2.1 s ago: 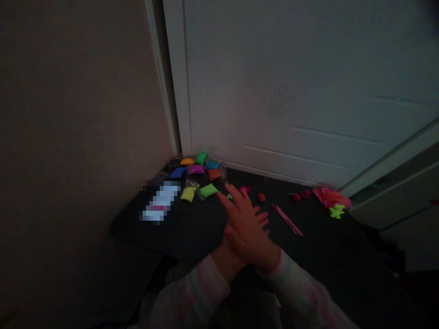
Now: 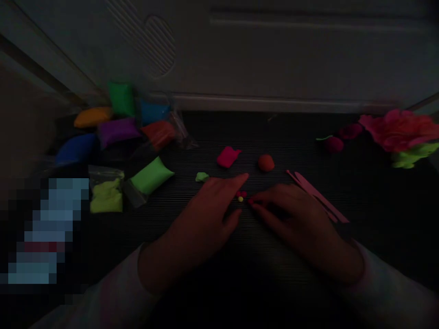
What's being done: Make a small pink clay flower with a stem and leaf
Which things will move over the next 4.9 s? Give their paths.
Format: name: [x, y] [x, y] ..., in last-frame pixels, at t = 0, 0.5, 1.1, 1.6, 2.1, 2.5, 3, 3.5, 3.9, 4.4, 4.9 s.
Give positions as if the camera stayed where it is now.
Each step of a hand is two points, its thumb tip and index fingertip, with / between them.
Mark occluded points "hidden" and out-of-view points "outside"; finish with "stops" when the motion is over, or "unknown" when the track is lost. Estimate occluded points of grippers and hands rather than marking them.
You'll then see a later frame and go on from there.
small pink clay ball: [252, 201] [252, 202] [259, 197] [256, 192] [259, 190] [259, 190] [259, 190] [259, 190] [259, 193] [269, 195] [296, 204]
larger pink clay lump: [228, 156] [228, 156] [228, 156] [230, 158] [234, 173] [248, 190] [250, 194] [229, 172] [231, 173] [233, 172] [234, 171]
left hand: [238, 211]/[249, 179] [236, 205]/[246, 176] [209, 185]/[210, 159] [234, 166]/[233, 144] [232, 185]/[246, 165] [246, 200]/[259, 179] [251, 201]/[261, 185] [231, 180]/[237, 162] [232, 180]/[238, 164] [234, 181]/[240, 162] [233, 180]/[241, 161]
right hand: [257, 207]/[250, 203] [255, 208]/[250, 198] [260, 204]/[257, 199] [258, 200]/[252, 190] [268, 193]/[263, 176] [257, 199]/[254, 189] [262, 198]/[256, 198] [271, 189]/[270, 183] [258, 194]/[257, 191] [266, 199]/[270, 192] [298, 199]/[293, 184]

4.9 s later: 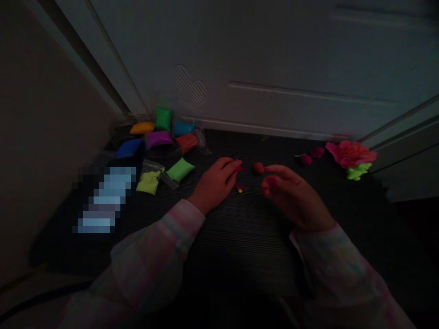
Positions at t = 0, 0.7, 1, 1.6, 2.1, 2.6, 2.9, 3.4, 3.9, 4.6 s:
small pink clay ball: [270, 181] [271, 174] [274, 175] [273, 174] [252, 174] [252, 181] [251, 179] [250, 176] stops
larger pink clay lump: [237, 169] [238, 169] [237, 169] [237, 168] [245, 173] [245, 171] [247, 174] [236, 163] hidden hidden
left hand: [236, 174]/[242, 163] [236, 174]/[243, 164] [237, 175]/[242, 164] [236, 174]/[240, 162] [245, 181]/[250, 169] [242, 180]/[248, 170] [244, 182]/[250, 171] [235, 171]/[239, 160] stops
right hand: [272, 180]/[270, 172] [270, 179]/[269, 171] [275, 173]/[268, 173] [276, 177]/[270, 172] [257, 180]/[255, 173] [252, 186]/[249, 180] [252, 182]/[250, 175] [268, 172]/[266, 169] [255, 175]/[252, 175] [250, 179]/[246, 175]

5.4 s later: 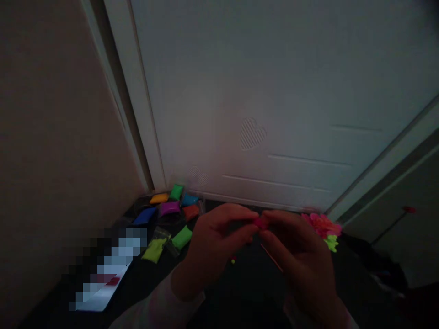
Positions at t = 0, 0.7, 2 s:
small pink clay ball: [260, 223] [268, 221] [253, 211]
left hand: [256, 230]/[260, 222] [265, 233]/[264, 215] [241, 198]/[249, 190]
right hand: [261, 234]/[264, 217] [274, 231]/[275, 225] [255, 218]/[252, 207]

